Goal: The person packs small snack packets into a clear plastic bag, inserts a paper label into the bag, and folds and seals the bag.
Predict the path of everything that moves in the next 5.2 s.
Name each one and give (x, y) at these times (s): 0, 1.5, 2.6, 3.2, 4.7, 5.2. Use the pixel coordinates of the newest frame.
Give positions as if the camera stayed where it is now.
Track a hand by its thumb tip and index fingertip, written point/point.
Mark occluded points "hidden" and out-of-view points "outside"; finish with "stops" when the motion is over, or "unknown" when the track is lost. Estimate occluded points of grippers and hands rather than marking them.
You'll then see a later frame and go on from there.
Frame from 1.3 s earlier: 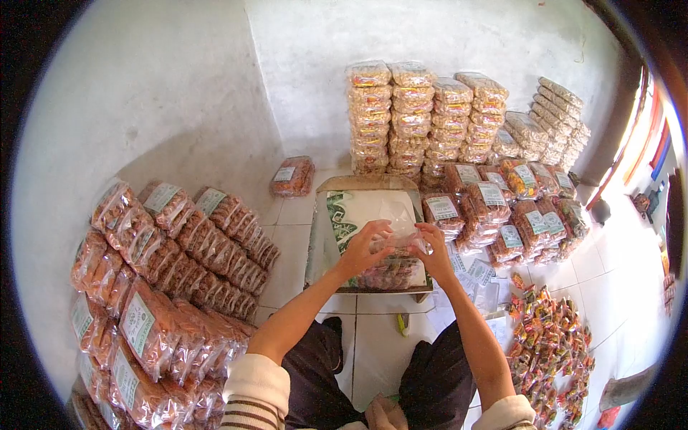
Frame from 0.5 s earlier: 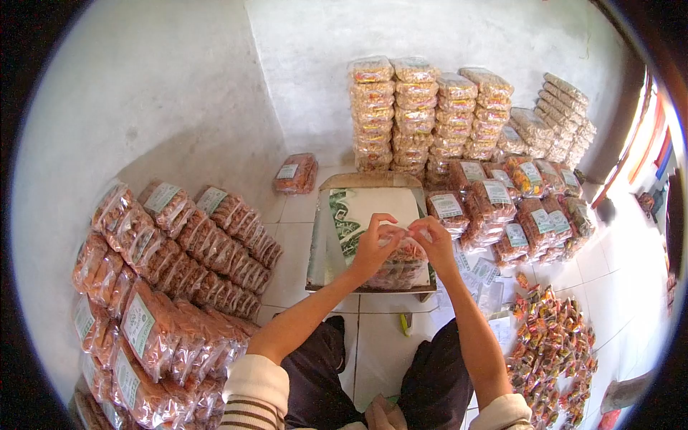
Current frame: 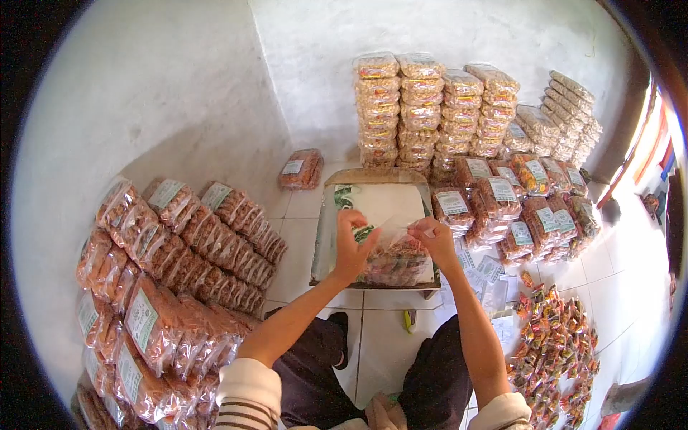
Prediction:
clear plastic bag of snack packets: (396, 257) (400, 258) (384, 244) (386, 249) (394, 245) (391, 242)
left hand: (378, 230)/(366, 217) (407, 241)/(397, 226) (393, 215)/(389, 206) (392, 210)/(389, 210) (395, 212)/(387, 217) (389, 203)/(387, 209)
right hand: (410, 232)/(411, 227) (409, 230)/(411, 226) (403, 209)/(403, 211) (407, 228)/(412, 221) (406, 210)/(411, 214) (405, 210)/(407, 218)

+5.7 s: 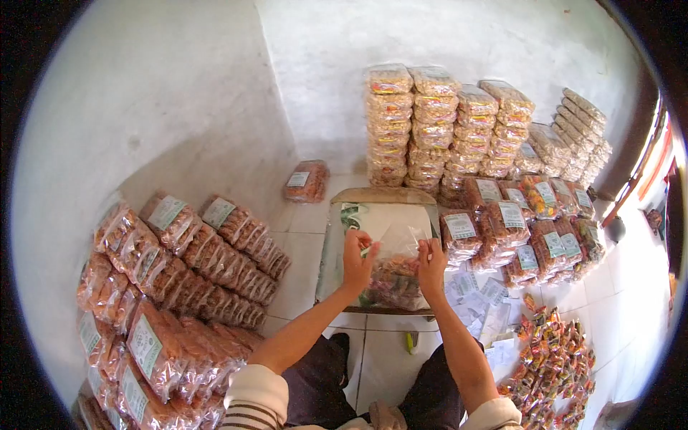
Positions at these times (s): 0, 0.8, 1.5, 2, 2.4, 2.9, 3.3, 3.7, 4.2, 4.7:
clear plastic bag of snack packets: (394, 275) (403, 282) (409, 283) (405, 284) (402, 282) (394, 275) (398, 277) (396, 268) (388, 266) (389, 269)
left hand: (378, 243)/(366, 237) (405, 261)/(398, 248) (410, 263)/(407, 254) (409, 251)/(390, 231) (406, 261)/(401, 246) (396, 243)/(391, 239) (396, 241)/(390, 241) (392, 234)/(387, 235) (361, 234)/(356, 230) (382, 234)/(375, 234)
right hand: (420, 241)/(420, 250) (413, 253)/(423, 247) (411, 263)/(421, 245) (414, 257)/(417, 256) (412, 253)/(420, 248) (411, 244)/(411, 242) (414, 242)/(413, 245) (412, 235)/(411, 240) (420, 236)/(416, 243) (420, 240)/(425, 232)

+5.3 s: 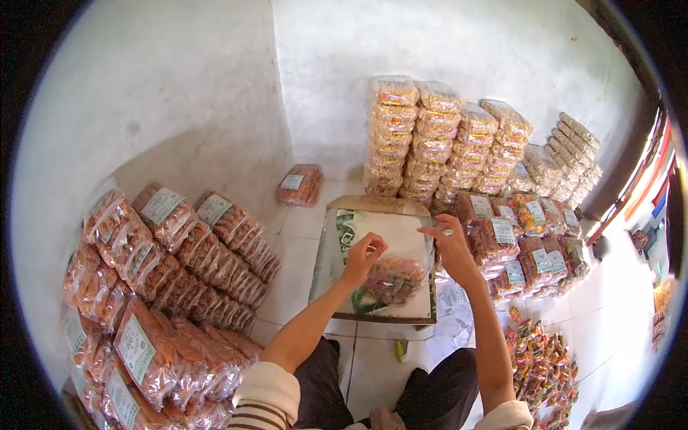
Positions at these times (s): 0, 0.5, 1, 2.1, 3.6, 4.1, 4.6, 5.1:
left hand: (385, 245)/(381, 245) (398, 269)/(395, 258) (394, 258)/(392, 254) (394, 260)/(392, 254) (407, 252)/(405, 249) (389, 271)/(385, 259) (401, 265)/(392, 243) (396, 251)/(392, 248)
right hand: (437, 241)/(427, 230) (429, 243)/(428, 241) (418, 273)/(429, 255) (406, 267)/(416, 254) (415, 255)/(413, 249) (412, 251)/(413, 251) (412, 251)/(415, 248) (414, 258)/(427, 238)

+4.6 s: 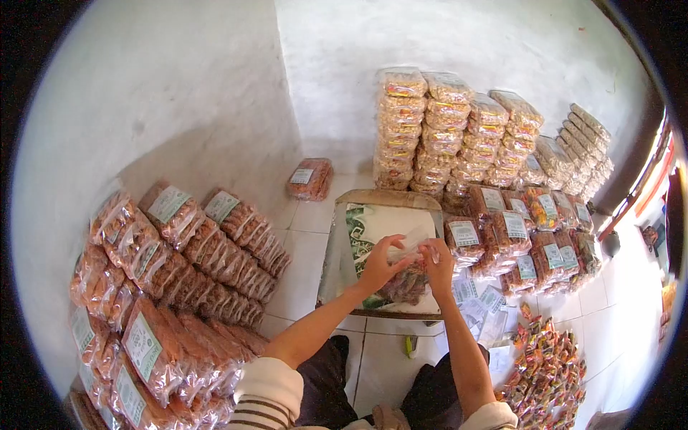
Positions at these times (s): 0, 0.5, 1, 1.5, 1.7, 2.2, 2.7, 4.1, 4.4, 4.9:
left hand: (410, 260)/(401, 238) (404, 246)/(401, 243) (406, 250)/(398, 250) (403, 242)/(399, 245) (405, 250)/(402, 251) (403, 255)/(402, 253) (395, 237)/(393, 233) (396, 230)/(389, 231) (402, 230)/(390, 235) (400, 238)/(388, 238)
right hand: (421, 247)/(424, 243) (424, 254)/(437, 233) (423, 243)/(421, 250) (423, 237)/(417, 245) (418, 241)/(414, 250) (403, 253)/(404, 251) (418, 242)/(423, 242) (401, 250)/(405, 247) stops

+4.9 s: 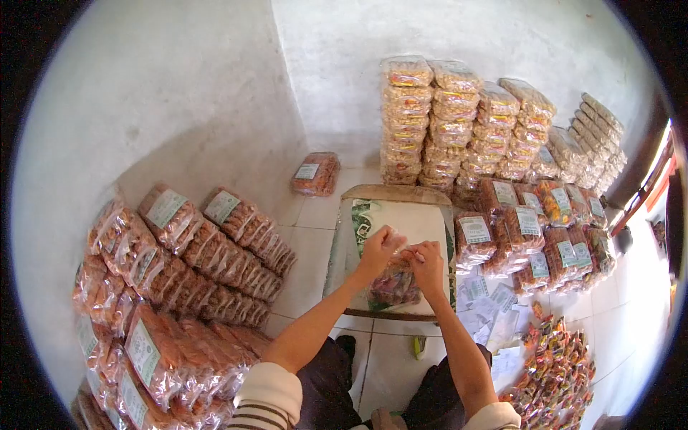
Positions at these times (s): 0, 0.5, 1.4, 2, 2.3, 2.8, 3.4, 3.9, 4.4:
clear plastic bag of snack packets: (397, 281) (396, 279) (396, 274) (400, 270) (396, 269) (400, 269) (398, 264) (395, 269) (390, 271)
left hand: (405, 239)/(393, 239) (394, 225)/(384, 231) (389, 267)/(384, 247) (397, 257)/(398, 241) (397, 254)/(396, 245) (397, 244)/(391, 243) (395, 244)/(390, 242) (394, 246)/(387, 238) (392, 257)/(387, 246)
right hand: (407, 254)/(409, 251) (407, 253)/(407, 250) (404, 248)/(405, 247) (403, 249)/(405, 248) (401, 245)/(404, 245) (423, 233)/(427, 226) (403, 244)/(406, 236) (404, 245)/(404, 242) (405, 243)/(406, 247)

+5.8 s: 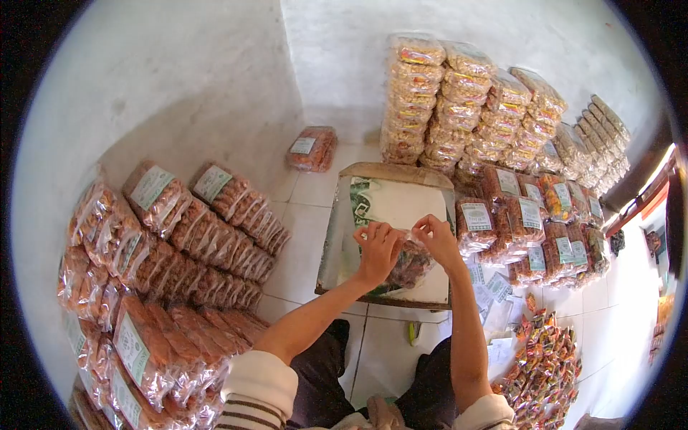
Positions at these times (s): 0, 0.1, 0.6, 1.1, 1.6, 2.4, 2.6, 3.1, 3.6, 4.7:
left hand: (399, 241)/(400, 236) (398, 240)/(399, 235) (396, 245)/(400, 238) (397, 246)/(396, 239) (400, 246)/(398, 239) (400, 246)/(402, 239) (400, 246)/(404, 241) (400, 243)/(404, 237) (399, 246)/(402, 240) (410, 260)/(414, 243)
right hand: (413, 231)/(416, 229) (411, 231)/(417, 227) (416, 248)/(413, 233) (418, 248)/(416, 237) (419, 251)/(417, 240) (418, 235)/(420, 234) (416, 239)/(418, 233) (416, 250)/(416, 236) (416, 252)/(416, 244) (419, 247)/(421, 245)

